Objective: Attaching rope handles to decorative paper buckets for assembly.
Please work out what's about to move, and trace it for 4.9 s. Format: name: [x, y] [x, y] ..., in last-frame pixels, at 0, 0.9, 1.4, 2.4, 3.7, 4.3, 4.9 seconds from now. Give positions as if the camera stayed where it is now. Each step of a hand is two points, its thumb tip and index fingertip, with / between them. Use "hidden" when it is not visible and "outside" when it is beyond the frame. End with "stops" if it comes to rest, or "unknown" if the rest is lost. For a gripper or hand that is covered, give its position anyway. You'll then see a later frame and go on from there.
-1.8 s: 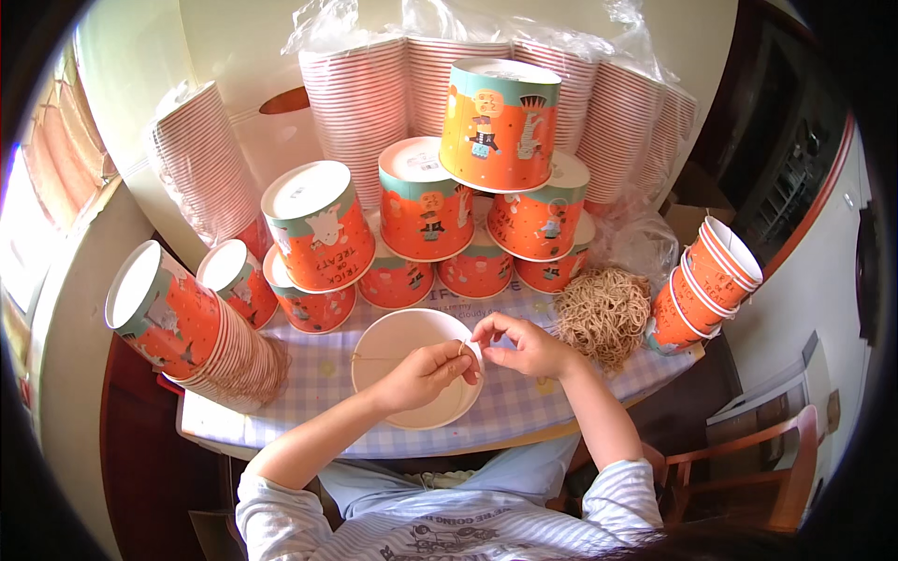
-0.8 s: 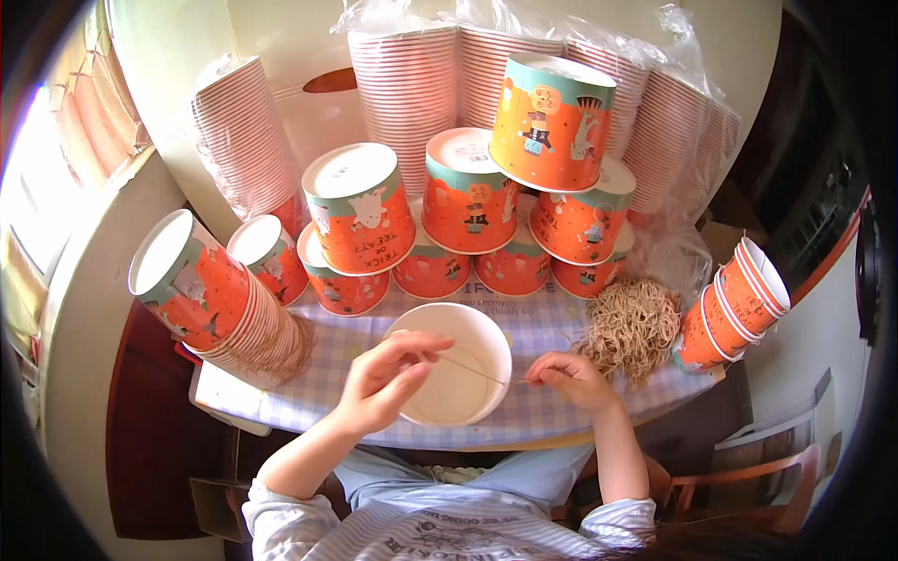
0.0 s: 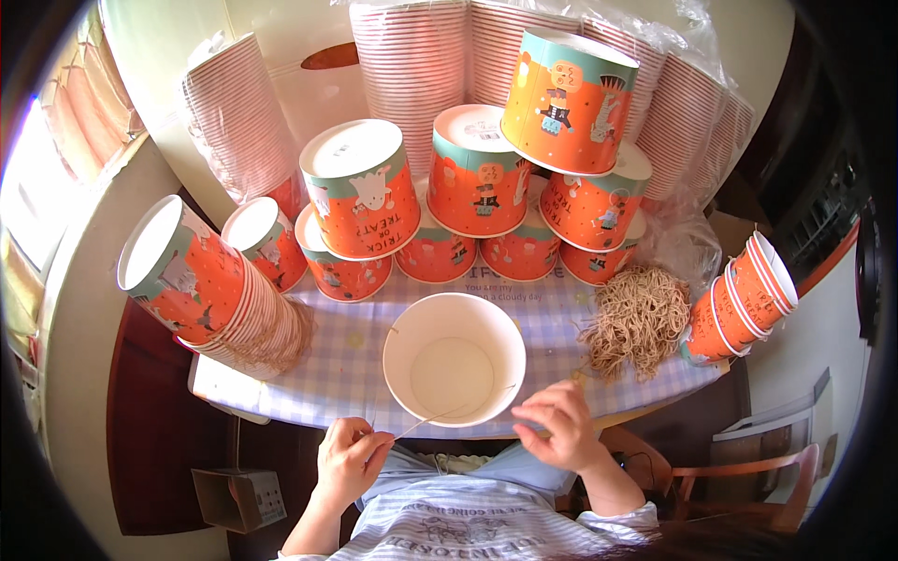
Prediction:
length of tan twine: [413, 426] [487, 431] [516, 365] [508, 363] [520, 364] [518, 347] [517, 345]
left hand: [387, 446]/[387, 440] [464, 473]/[466, 466] [513, 370]/[513, 362] [523, 366]/[525, 367] [520, 366]/[515, 370] [507, 364]/[497, 355] [492, 384]/[509, 363]
right hand: [518, 427]/[519, 411] [517, 407]/[524, 400] [518, 384]/[516, 360] [539, 363]/[544, 352] [536, 378]/[534, 368] stops

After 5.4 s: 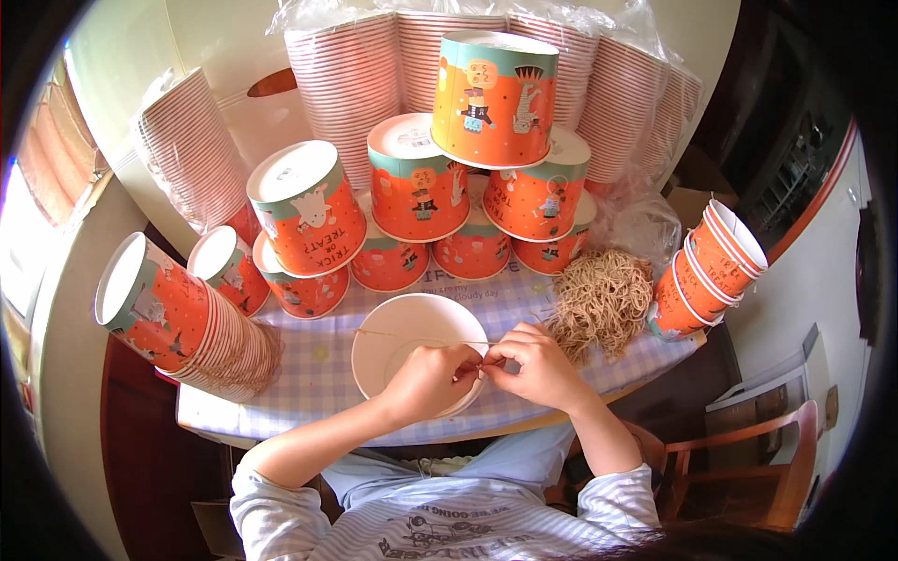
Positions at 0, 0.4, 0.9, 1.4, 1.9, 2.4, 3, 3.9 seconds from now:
length of tan twine: [470, 342] [472, 344] [470, 347] [469, 341] [475, 342] [475, 341] [473, 364] [469, 365]
left hand: [474, 373]/[475, 360] [483, 374]/[484, 363] [492, 376]/[496, 371] [489, 372]/[491, 371] [487, 377]/[490, 374] [485, 372]/[487, 371] [480, 374]/[482, 370] [487, 379]/[487, 382]
right hand: [489, 370]/[492, 363] [491, 369]/[494, 364] [493, 370]/[492, 365] [508, 374]/[504, 370] [503, 377]/[496, 370] [506, 379]/[507, 374] [500, 376]/[501, 371] [501, 383]/[503, 374]

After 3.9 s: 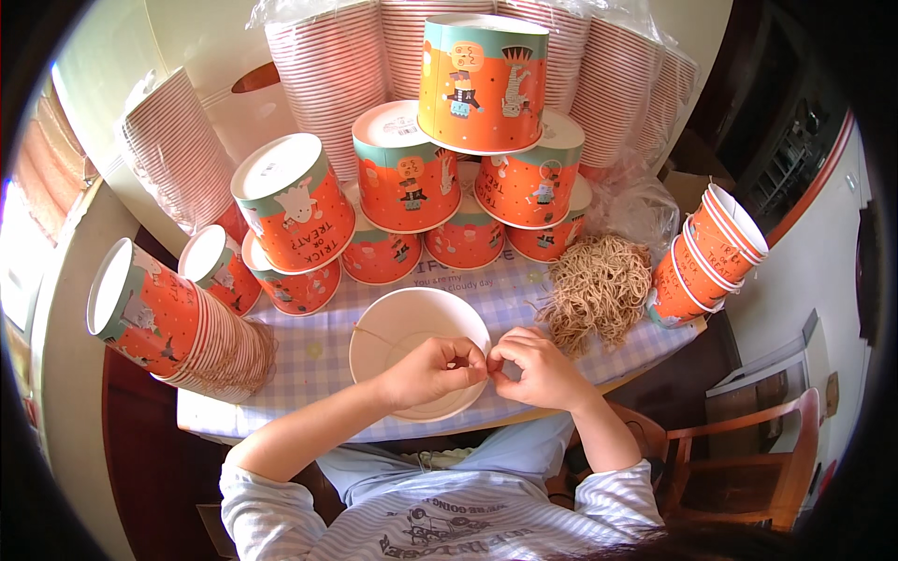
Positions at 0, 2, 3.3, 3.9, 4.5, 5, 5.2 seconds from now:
left hand: [482, 373]/[482, 376] [479, 354]/[480, 362] [479, 352]/[481, 359] [482, 360]/[482, 361] [482, 369]/[479, 361] stops

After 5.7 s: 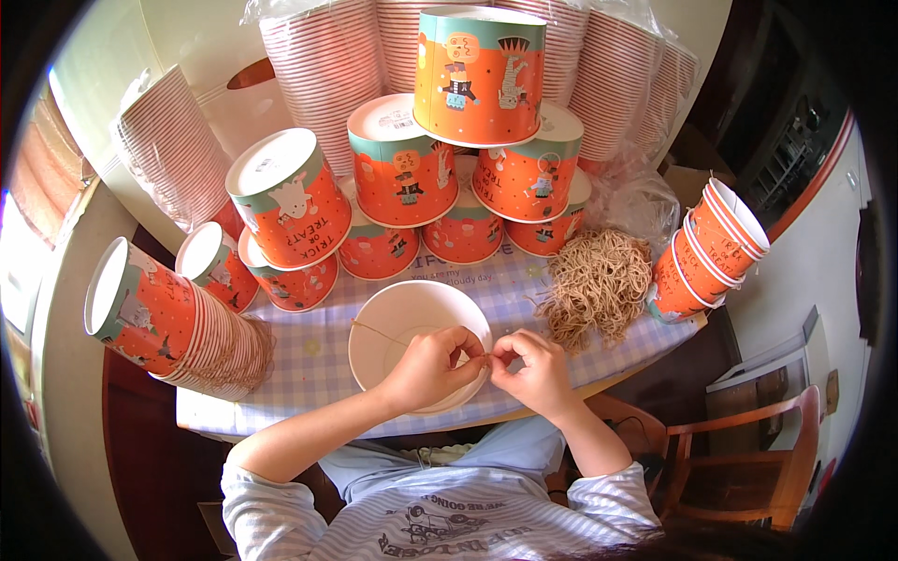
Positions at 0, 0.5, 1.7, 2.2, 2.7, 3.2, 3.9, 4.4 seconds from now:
length of tan twine: [460, 358] [457, 354] [412, 346] stops

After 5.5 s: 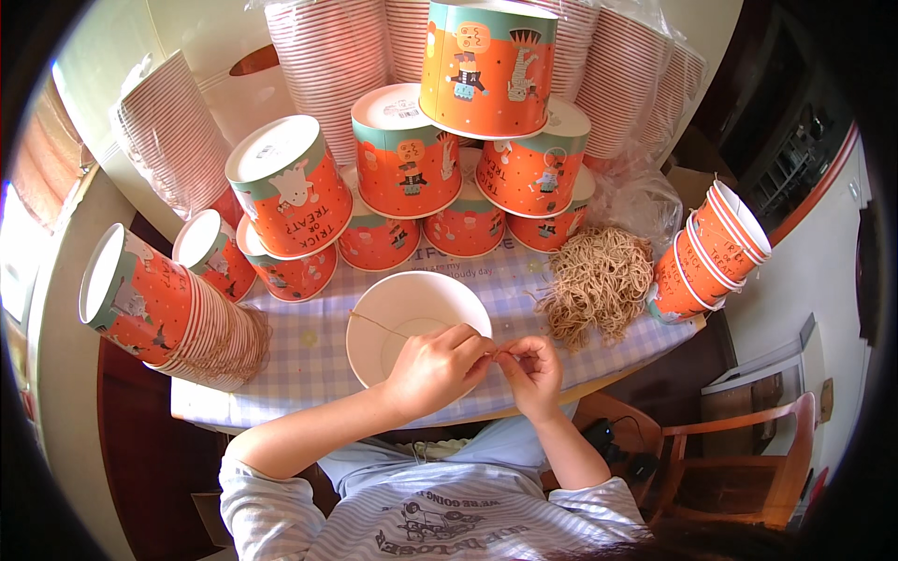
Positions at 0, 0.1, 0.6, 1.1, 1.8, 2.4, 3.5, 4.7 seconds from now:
length of tan twine: [404, 335] [404, 335] [404, 335] [402, 335] [389, 330] [389, 330] [383, 325] [382, 322]
left hand: [483, 360]/[486, 352] [484, 360]/[487, 352] [480, 359]/[483, 353] [481, 353]/[480, 346] [471, 356]/[497, 340] [468, 356]/[483, 344] [473, 343]/[478, 331] [482, 314]/[477, 311]
right hand: [497, 357]/[511, 350] [498, 358]/[510, 349] [496, 356]/[507, 345] [495, 357]/[504, 343] [493, 357]/[504, 343] [493, 355]/[504, 341] [496, 345]/[494, 335] [491, 337]/[484, 332]

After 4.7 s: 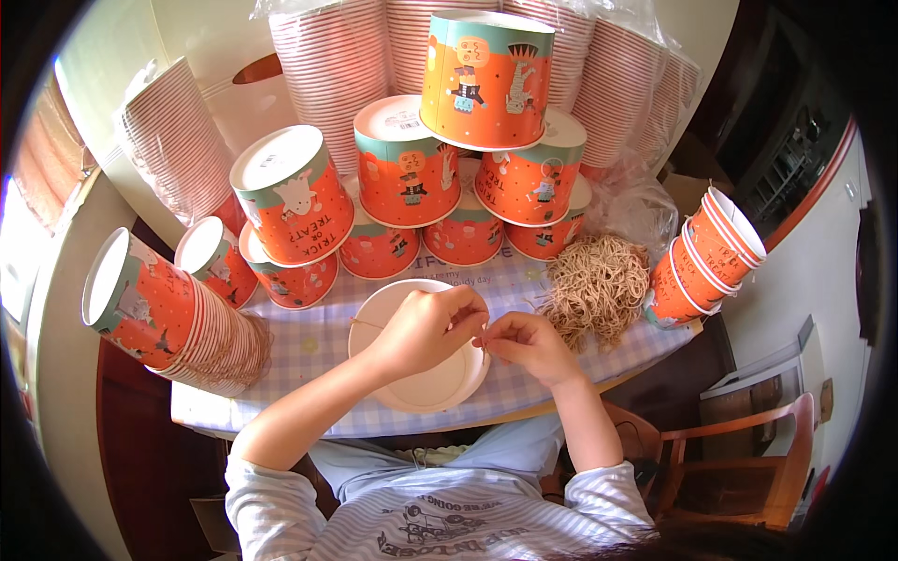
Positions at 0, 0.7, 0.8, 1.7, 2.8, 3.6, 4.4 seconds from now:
length of tan twine: [384, 328] [428, 326] [427, 329] [414, 342] [423, 348] [434, 350] [452, 337]
left hand: [481, 321]/[477, 318] [492, 350]/[490, 345] [498, 351]/[495, 348] [487, 365]/[487, 359] [485, 384]/[478, 385] [490, 393]/[486, 388] [490, 365]/[511, 370]
right hand: [491, 343]/[483, 338] [494, 336]/[491, 331] [495, 336]/[494, 331] [495, 350]/[500, 344] [494, 366]/[503, 360] [505, 367]/[507, 362] [491, 416]/[497, 399]

